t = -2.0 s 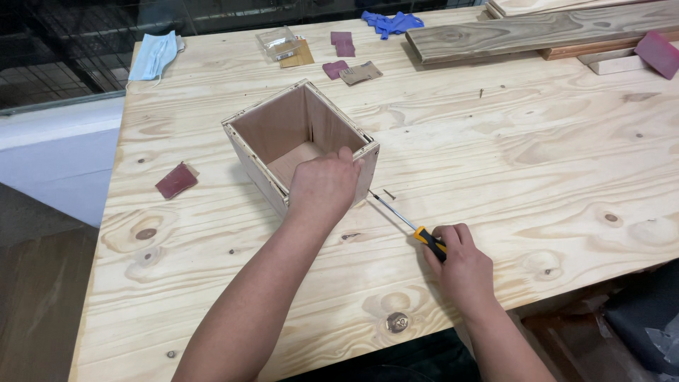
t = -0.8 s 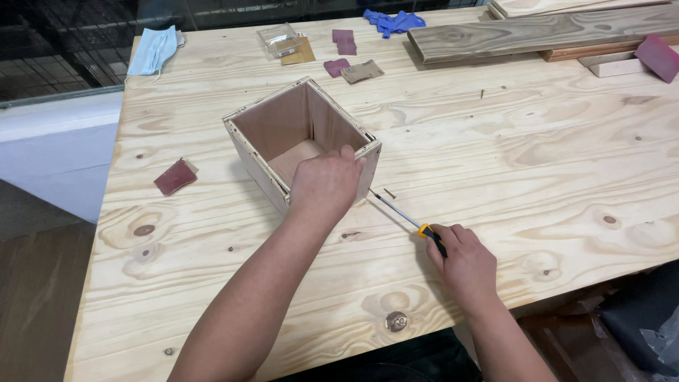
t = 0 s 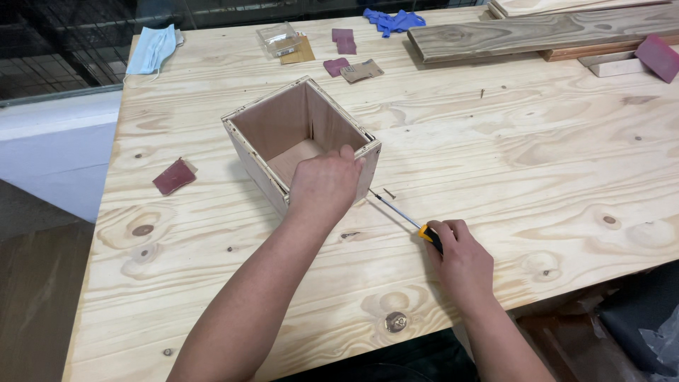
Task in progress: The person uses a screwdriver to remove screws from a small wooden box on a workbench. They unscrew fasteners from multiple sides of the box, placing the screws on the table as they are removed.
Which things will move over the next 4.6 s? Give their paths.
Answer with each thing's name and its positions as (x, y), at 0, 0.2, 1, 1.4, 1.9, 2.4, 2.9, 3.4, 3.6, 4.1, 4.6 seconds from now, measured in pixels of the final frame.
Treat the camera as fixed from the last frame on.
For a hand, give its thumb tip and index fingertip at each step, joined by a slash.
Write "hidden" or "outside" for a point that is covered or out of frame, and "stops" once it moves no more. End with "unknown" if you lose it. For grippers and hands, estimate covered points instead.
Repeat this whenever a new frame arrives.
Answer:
small open wooden box: (301, 145) (301, 145) (301, 145) (301, 145) (301, 145) (301, 145) (302, 159) (312, 176) stops
yellow and black screwdriver: (424, 231) (429, 232) (434, 232) (438, 230) (444, 230) (462, 229) (389, 272) (427, 270) (428, 258) (426, 255) (432, 245)
small metal screw: (371, 191) (373, 193) (380, 198) (384, 197) (381, 199) (378, 200) stops
small metal screw: hidden hidden hidden hidden (288, 203) (288, 203) (288, 203) (288, 203) (288, 203) (288, 203) (356, 211)
left hand: (358, 161)/(342, 165) (358, 161)/(343, 166) (358, 161)/(342, 166) (358, 161)/(343, 165) (399, 210)/(398, 201) (379, 203)/(388, 196) (301, 199)/(289, 184) (348, 209)/(341, 209) stops
right hand: (429, 242)/(432, 226) (437, 241)/(436, 227) (443, 241)/(445, 234) (446, 241)/(448, 231) (452, 242)/(452, 233) (471, 242)/(469, 233) (408, 283)/(395, 274) (444, 283)/(429, 270) (443, 275)/(430, 259) (442, 264)/(427, 268) (448, 253)/(436, 252)

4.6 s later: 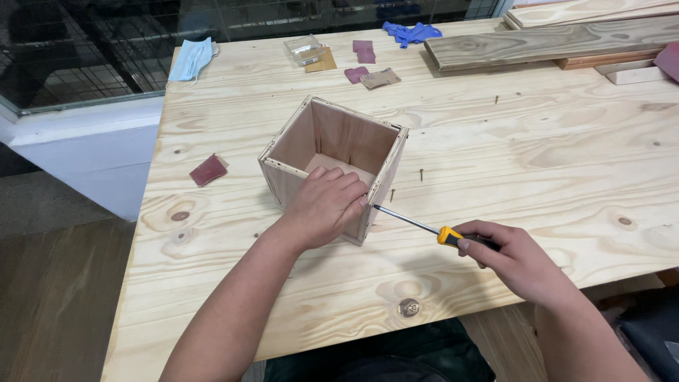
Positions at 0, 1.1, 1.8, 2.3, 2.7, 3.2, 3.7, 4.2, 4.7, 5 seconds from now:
yellow and black screwdriver: (446, 236) (435, 245) (430, 252) (432, 247) (435, 244) (430, 246) (434, 247) stops
left hand: (366, 200)/(356, 202) (389, 212)/(378, 205) (376, 214)/(365, 210) (376, 216)/(375, 201) (379, 213)/(371, 205) (376, 210)/(369, 206) (376, 213)/(369, 206) (377, 214)/(371, 205) (375, 215)/(367, 207) (375, 215)/(367, 209)
right hand: (461, 243)/(449, 243) (469, 254)/(446, 253) (458, 283)/(470, 267) (469, 273)/(470, 266) (476, 277)/(472, 249) (470, 269)/(451, 260) (460, 283)/(479, 255) (462, 275)/(467, 268) (473, 267)/(453, 259) (464, 269)/(466, 262)

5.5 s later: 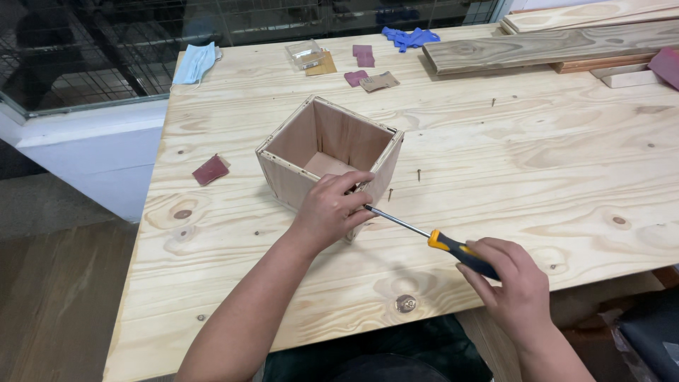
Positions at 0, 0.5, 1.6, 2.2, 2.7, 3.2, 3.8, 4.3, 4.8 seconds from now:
yellow and black screwdriver: (436, 239) (431, 243) (436, 240) (436, 241) (438, 239) (439, 239) (440, 241) (445, 239) (545, 220)
left hand: (374, 212)/(366, 205) (373, 210)/(364, 206) (377, 212)/(364, 205) (375, 211)/(364, 204) (376, 209)/(366, 202) (376, 210)/(366, 202) (373, 208)/(364, 202) (371, 204)/(368, 202) (357, 203)/(365, 202)
right hand: (462, 262)/(471, 245) (474, 260)/(460, 271) (466, 268)/(482, 249) (477, 267)/(476, 260) (469, 265)/(477, 252) (470, 265)/(481, 249) (472, 264)/(481, 258) (481, 259)/(486, 258) (550, 258)/(527, 232)

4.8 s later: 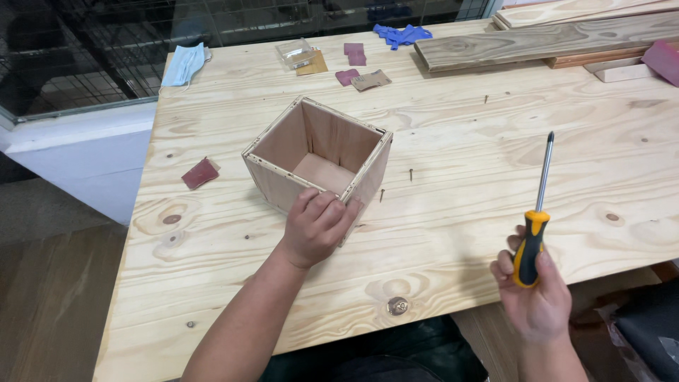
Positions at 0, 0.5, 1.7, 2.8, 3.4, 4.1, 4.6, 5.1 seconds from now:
small open wooden box: (317, 166) (317, 166) (317, 166) (311, 174) (306, 176) stops
yellow and black screwdriver: (537, 219) (423, 215) (421, 175) (432, 221) (378, 283) stops
left hand: (346, 205)/(355, 204) (352, 215)/(355, 211) (353, 205)/(339, 192) (311, 205)/(305, 208) (329, 210)/(313, 212) (330, 209)/(313, 213) (330, 209)/(314, 212) (315, 239)/(301, 208)
right hand: (543, 257)/(519, 230) (398, 244)/(399, 232) (418, 187)/(428, 180) (445, 228)/(428, 238) (392, 291)/(371, 297) (394, 290)/(371, 299) (382, 294)/(383, 306) (393, 307)/(384, 280)

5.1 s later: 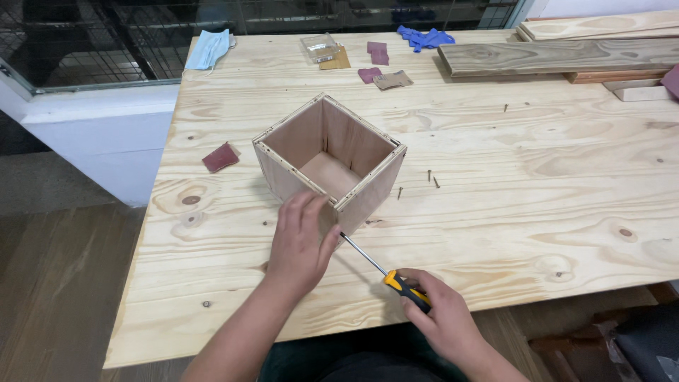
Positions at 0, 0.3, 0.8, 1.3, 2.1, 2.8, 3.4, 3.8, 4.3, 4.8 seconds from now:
yellow and black screwdriver: (392, 279) (387, 283) (385, 281) (376, 283) (365, 288) (400, 271) (408, 263) stops
small metal screw: (341, 233) (339, 233) (339, 233) (329, 233) (325, 232) (347, 228) (351, 226) (348, 225) stops
left hand: (337, 228)/(325, 196) (381, 278)/(382, 288) (382, 273)/(388, 280) (371, 264)/(386, 277) (354, 262)/(353, 283) (346, 210)/(326, 182) (406, 261)/(408, 274) (407, 250)/(417, 261) (410, 252)/(412, 259) (410, 252)/(408, 259)
right hand: (406, 301)/(398, 274) (400, 307)/(400, 286) (425, 308)/(396, 327) (425, 320)/(389, 312) (402, 326)/(380, 324) (427, 316)/(435, 293) (436, 302)/(441, 276) (453, 281)/(431, 285) (448, 283)/(433, 279) (441, 295)/(441, 272)

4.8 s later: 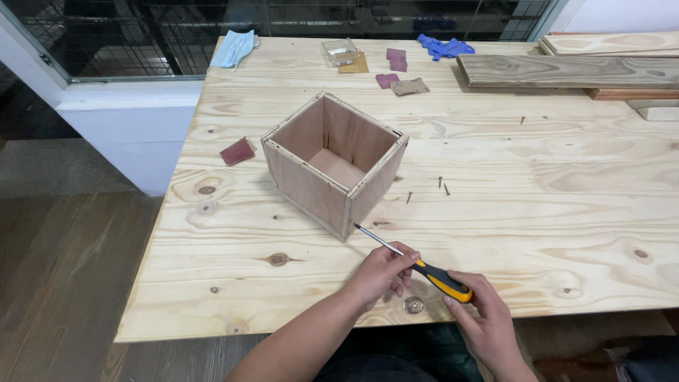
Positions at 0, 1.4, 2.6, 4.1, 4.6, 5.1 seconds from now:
yellow and black screwdriver: (418, 264) (405, 268) (397, 272) (421, 275) (418, 277) (428, 268)
small metal screw: (354, 224) (347, 224) (341, 222) stops
left hand: (418, 254)/(416, 260) (412, 266)/(402, 265) (403, 269)/(397, 269) (336, 222)/(339, 229) (341, 224)/(345, 225) (338, 223)/(344, 229)
right hand: (448, 299)/(448, 276) (430, 304)/(429, 281) (415, 309)/(423, 287) (447, 306)/(442, 284) (445, 308)/(439, 286) (454, 299)/(446, 279)

